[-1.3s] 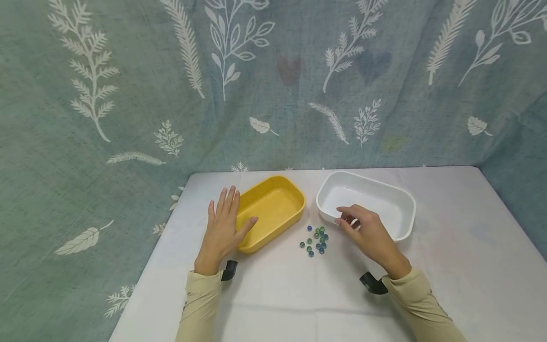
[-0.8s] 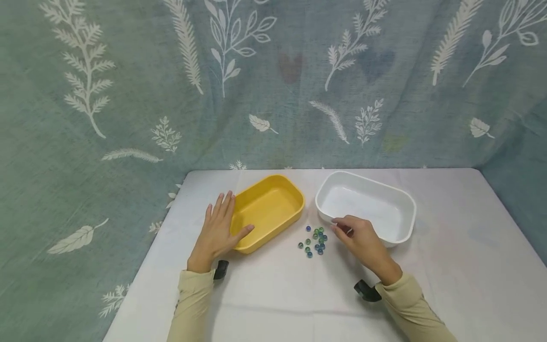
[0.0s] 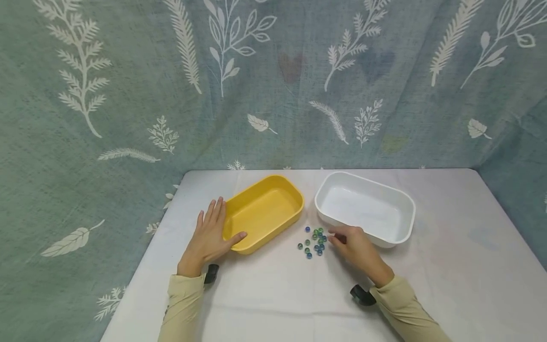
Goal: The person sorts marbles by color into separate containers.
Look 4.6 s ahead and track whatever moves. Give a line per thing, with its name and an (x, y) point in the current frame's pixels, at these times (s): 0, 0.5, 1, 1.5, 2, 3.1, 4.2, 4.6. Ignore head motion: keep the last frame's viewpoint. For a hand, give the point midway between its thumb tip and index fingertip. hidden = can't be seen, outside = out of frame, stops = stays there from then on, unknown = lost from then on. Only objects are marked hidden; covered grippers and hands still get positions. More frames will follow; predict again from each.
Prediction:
blue glass marble: (324, 238) (324, 238) (324, 238) (324, 238) (324, 236) (307, 214) (278, 201) (268, 201)
right hand: (318, 235) (316, 237) (312, 240) (312, 240) (314, 239) (298, 216) (271, 199) (262, 197)

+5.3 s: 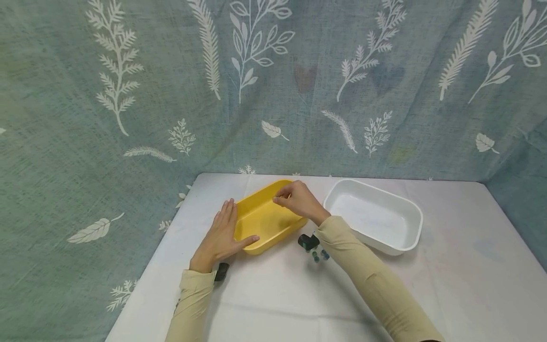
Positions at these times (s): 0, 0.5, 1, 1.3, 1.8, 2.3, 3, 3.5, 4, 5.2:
blue glass marble: (274, 199) (269, 202) (267, 205) (267, 207) (242, 221) stops
right hand: (264, 200) (260, 202) (258, 207) (257, 208) (258, 204) (264, 201) (293, 212) (310, 224) (318, 233) (320, 251)

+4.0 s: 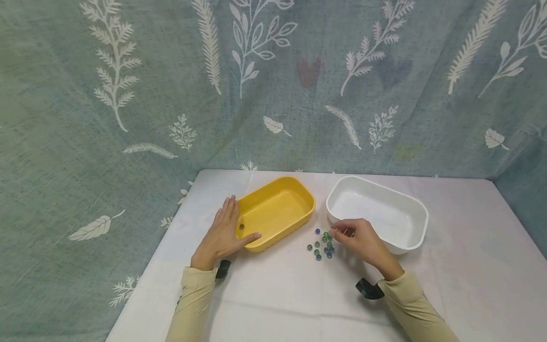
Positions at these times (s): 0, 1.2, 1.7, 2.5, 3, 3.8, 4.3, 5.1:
blue glass marble: (332, 249) (332, 249) (331, 250) (334, 243) (333, 226) (306, 197) (292, 189) (276, 188)
right hand: (320, 231) (322, 249) (321, 250) (324, 243) (320, 228) (296, 199) (281, 191) (264, 189)

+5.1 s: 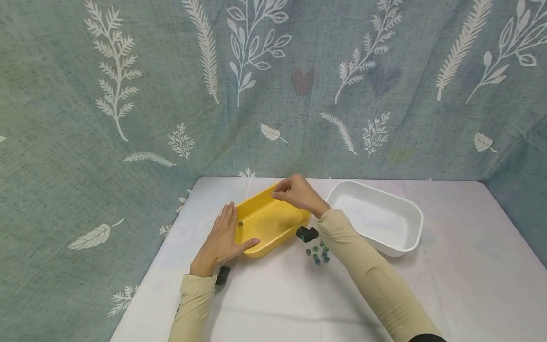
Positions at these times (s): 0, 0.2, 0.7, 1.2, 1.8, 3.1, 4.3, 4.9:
blue glass marble: (274, 194) (272, 194) (270, 198) (268, 201) (267, 203) (246, 217) stops
right hand: (263, 195) (261, 195) (260, 198) (259, 203) (258, 205) (267, 199) (309, 230) (319, 249)

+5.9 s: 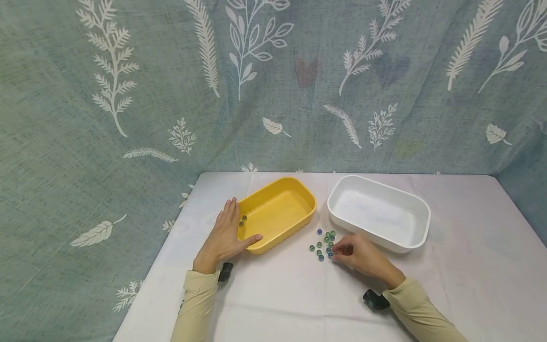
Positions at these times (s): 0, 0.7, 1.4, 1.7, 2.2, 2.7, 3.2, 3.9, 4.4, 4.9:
blue glass marble: (330, 256) (330, 255) (333, 254) (335, 252) (337, 245) (333, 234) (323, 223) (309, 210) (297, 202) (286, 197)
right hand: (322, 255) (321, 256) (323, 255) (324, 253) (325, 246) (322, 236) (313, 225) (299, 213) (286, 206) (276, 200)

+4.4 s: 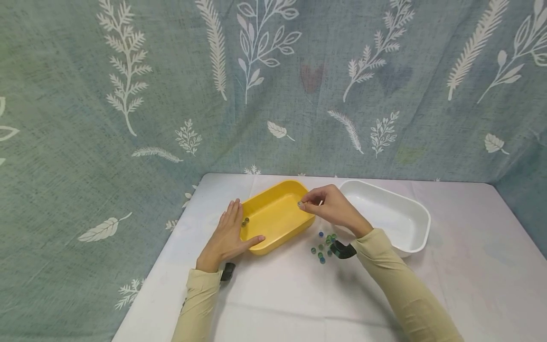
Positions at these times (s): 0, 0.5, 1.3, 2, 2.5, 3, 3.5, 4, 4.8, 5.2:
blue glass marble: (301, 204) (290, 199) (279, 197) (271, 200) (266, 203) (262, 205) (262, 208) (257, 218) stops
right hand: (290, 207) (280, 201) (268, 200) (260, 201) (257, 204) (253, 207) (252, 209) (252, 207) (267, 204) (288, 211)

